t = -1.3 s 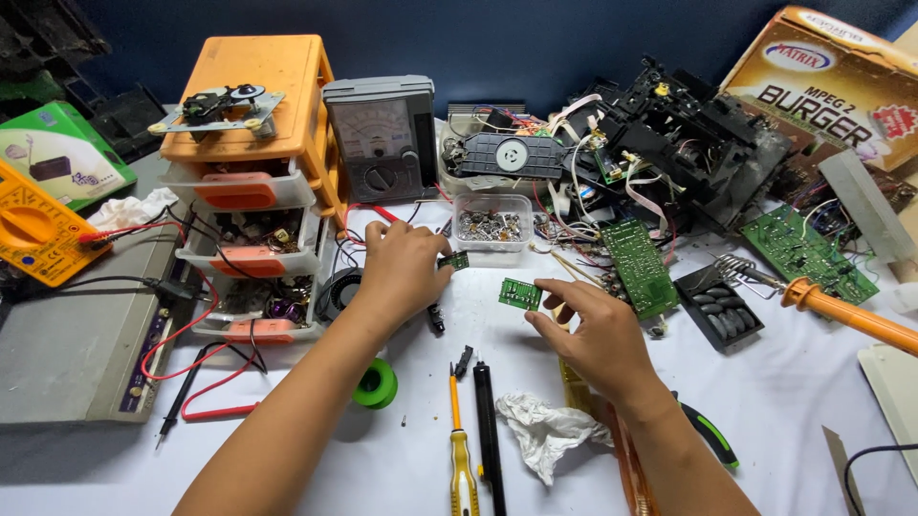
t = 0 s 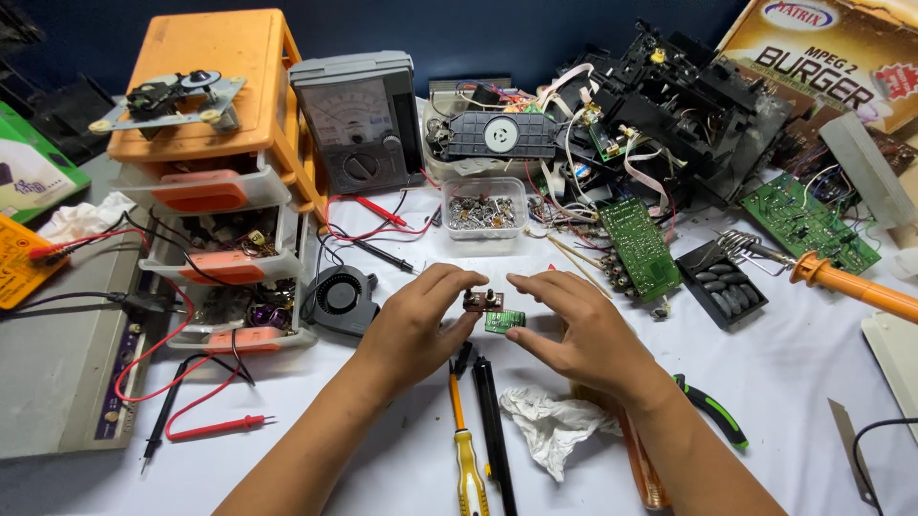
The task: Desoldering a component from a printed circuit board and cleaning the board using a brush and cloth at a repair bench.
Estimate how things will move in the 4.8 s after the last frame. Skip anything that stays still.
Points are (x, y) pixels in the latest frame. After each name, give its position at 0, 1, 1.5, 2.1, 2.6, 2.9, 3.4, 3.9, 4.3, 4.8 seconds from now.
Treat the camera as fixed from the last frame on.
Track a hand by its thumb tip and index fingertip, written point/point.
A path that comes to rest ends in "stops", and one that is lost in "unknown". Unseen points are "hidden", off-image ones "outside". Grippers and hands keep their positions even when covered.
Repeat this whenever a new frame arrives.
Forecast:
small dark circuit board with components: (483, 300) (465, 276) (466, 258) stops
small green circuit board with brown back: (503, 321) (500, 324) (500, 324) (507, 312) (506, 314) (506, 313) (516, 298) (511, 306) (509, 312) (503, 307)
left hand: (472, 314)/(483, 280) (440, 280)/(436, 246) (436, 276)/(435, 246) (476, 307)/(484, 268) (495, 335)/(499, 297) (493, 335)/(496, 301) (460, 286)/(470, 253) (476, 301)/(487, 263) (490, 321)/(496, 286) (470, 302)/(478, 287)
right hand: (509, 330)/(505, 279) (481, 272)/(473, 258) (509, 303)/(502, 283) (521, 323)/(517, 304) (519, 317)/(522, 324) (518, 316)/(525, 328) (541, 302)/(532, 287) (535, 307)/(526, 290) (533, 310)/(525, 293) (524, 313)/(515, 286)

